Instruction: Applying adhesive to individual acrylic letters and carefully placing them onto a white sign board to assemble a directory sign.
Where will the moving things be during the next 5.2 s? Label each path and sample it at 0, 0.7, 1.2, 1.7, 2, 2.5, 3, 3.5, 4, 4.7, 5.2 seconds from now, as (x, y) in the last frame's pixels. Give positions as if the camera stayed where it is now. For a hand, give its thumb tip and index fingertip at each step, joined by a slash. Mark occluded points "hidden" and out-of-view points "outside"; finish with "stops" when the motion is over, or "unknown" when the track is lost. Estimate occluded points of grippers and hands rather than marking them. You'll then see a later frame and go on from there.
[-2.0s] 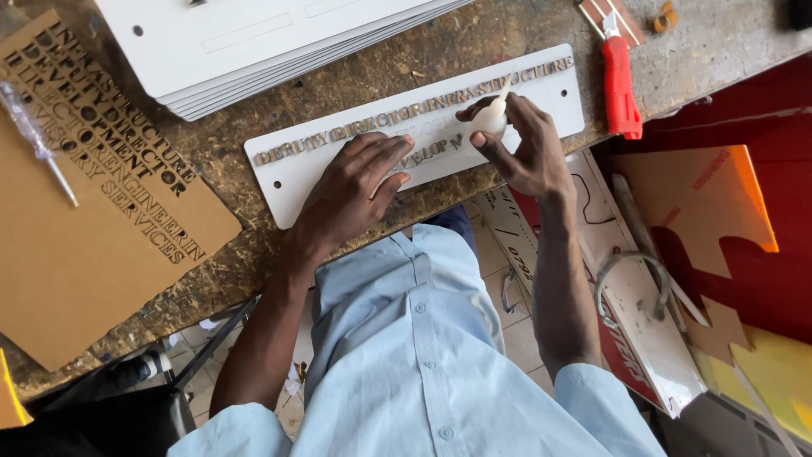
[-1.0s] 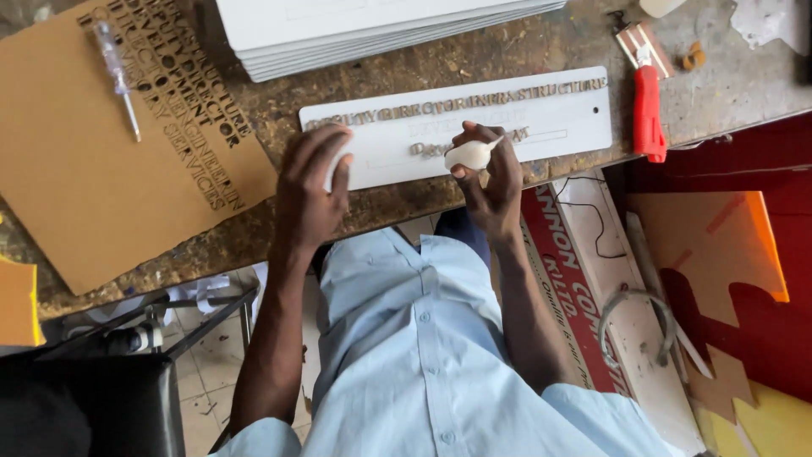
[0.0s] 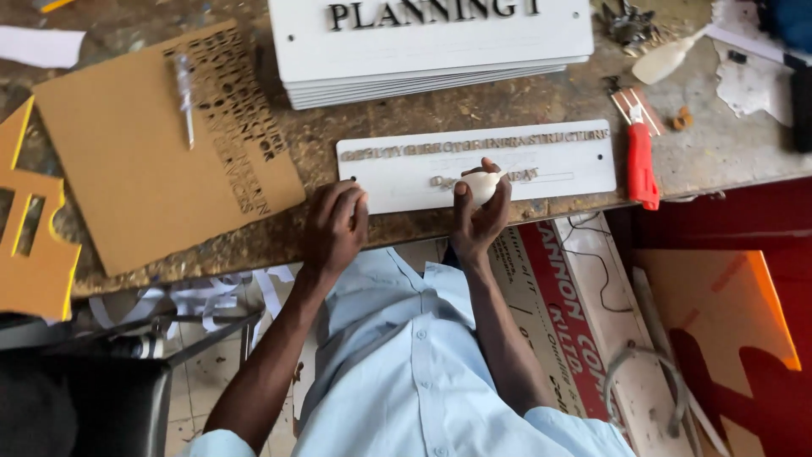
white glue bottle: (480, 187) (476, 180) (479, 182) (436, 173) (411, 178) (414, 180) (384, 177) (377, 167) (364, 142) (402, 161) (408, 164)
small acrylic letter D: (346, 156) (346, 156) (346, 156) (346, 156) (346, 153) (345, 147) (346, 144) stops
left hand: (364, 195)/(363, 196) (366, 207)/(367, 208) (365, 208)/(367, 202) (338, 166)/(339, 152) (345, 160)/(347, 147) (342, 151)/(346, 146) (339, 144)/(344, 140) stops
right hand: (461, 184)/(488, 161) (456, 175)/(481, 162) (459, 174)/(487, 162) (424, 180)/(452, 157) (405, 184)/(421, 163) (399, 184)/(422, 176) (369, 186)/(382, 168) (366, 176)/(378, 160) (353, 149)/(360, 133) (398, 171)/(411, 143) (398, 168)/(415, 159)

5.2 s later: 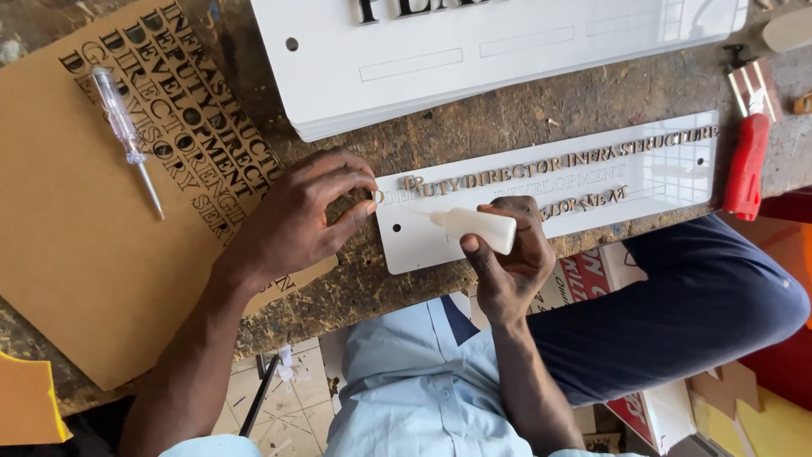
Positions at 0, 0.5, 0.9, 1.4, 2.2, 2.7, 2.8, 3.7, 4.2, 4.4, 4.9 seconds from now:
white glue bottle: (477, 227) (470, 220) (463, 218) (460, 217) (463, 221) (469, 214) (469, 214) (501, 227) (489, 230) stops
right hand: (466, 237)/(482, 214) (455, 229)/(473, 203) (450, 227)/(469, 202) (447, 223)/(465, 199) (448, 227)/(466, 204) (454, 221)/(472, 197) (453, 220)/(472, 198) (508, 240)/(515, 215) (488, 245)/(511, 222) stops

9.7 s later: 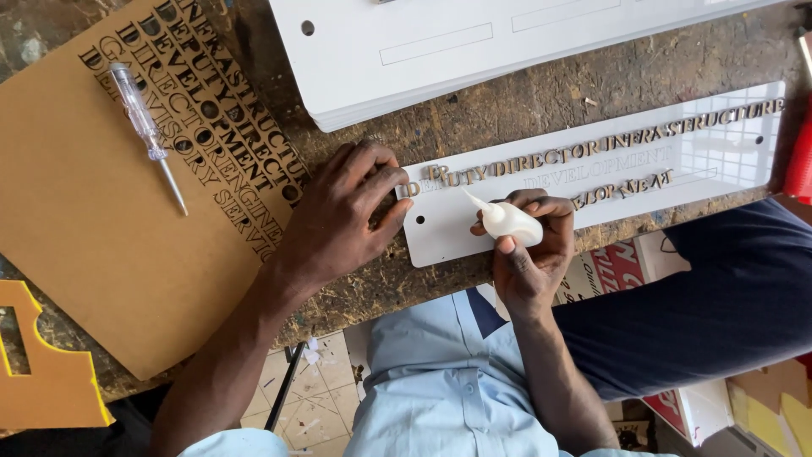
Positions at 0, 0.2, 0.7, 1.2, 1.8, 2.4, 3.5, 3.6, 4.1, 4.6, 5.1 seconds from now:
white glue bottle: (510, 223) (509, 222) (508, 223) (509, 223) (510, 222) (543, 232) (493, 221) (494, 221) (495, 221) stops
small acrylic letter E: (433, 171) (433, 171) (433, 171) (433, 171) (434, 174) (414, 173) stops
left hand: (405, 201)/(405, 183) (405, 201)/(408, 183) (407, 197)/(406, 186) (406, 194)/(408, 183) (432, 193)/(433, 161) (410, 179)/(410, 167) (406, 177)/(407, 161) (408, 178)/(409, 162) (414, 182)/(410, 163) stops
right hand: (508, 241)/(534, 213) (506, 239)/(532, 214) (506, 240)/(531, 214) (505, 239)/(531, 214) (506, 238)/(530, 210) (522, 239)/(561, 219) (475, 228)/(502, 208) (475, 227)/(501, 208) (482, 229)/(502, 211) stops

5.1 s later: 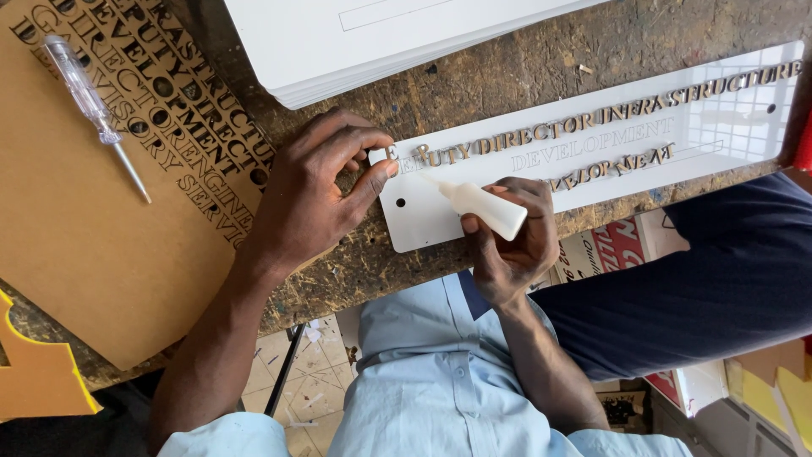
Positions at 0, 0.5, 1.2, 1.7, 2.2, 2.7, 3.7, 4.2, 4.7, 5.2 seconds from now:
white glue bottle: (487, 209) (488, 208) (491, 212) (522, 210) (528, 209) stops
small acrylic letter E: (391, 152) (391, 152) (396, 156) (405, 169) stops
left hand: (393, 168)/(387, 146) (393, 166)/(386, 146) (394, 168)/(390, 145) (408, 176)/(399, 155) (407, 171)/(398, 157) stops
right hand: (472, 217)/(495, 199) (472, 216)/(495, 197) (476, 220)/(498, 201) (512, 225)/(537, 204) (519, 221)/(542, 200) stops

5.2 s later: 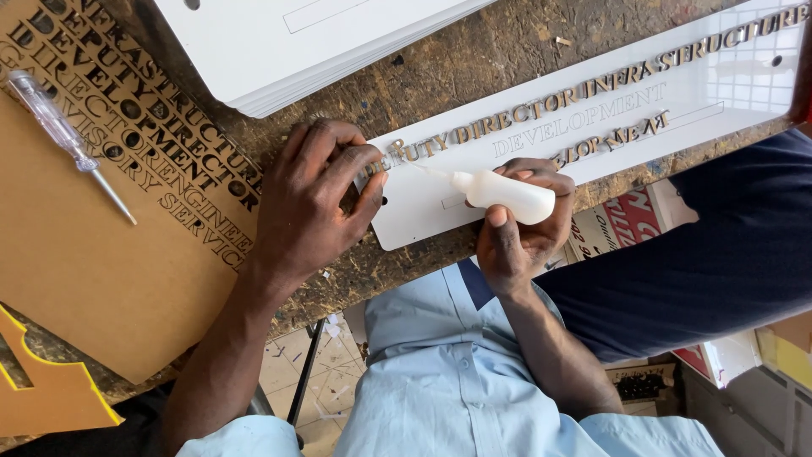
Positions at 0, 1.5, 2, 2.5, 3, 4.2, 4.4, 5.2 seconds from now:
left hand: (379, 169)/(372, 155) (382, 177)/(371, 155) (383, 174)/(374, 153) (393, 177)/(377, 151) (359, 161)/(361, 151) (386, 180)/(377, 154) (383, 177)/(372, 160) (400, 168)/(382, 144)
right hand: (498, 212)/(524, 184) (496, 210)/(524, 186) (497, 214)/(522, 188) (499, 214)/(527, 188) (510, 214)/(528, 185) stops

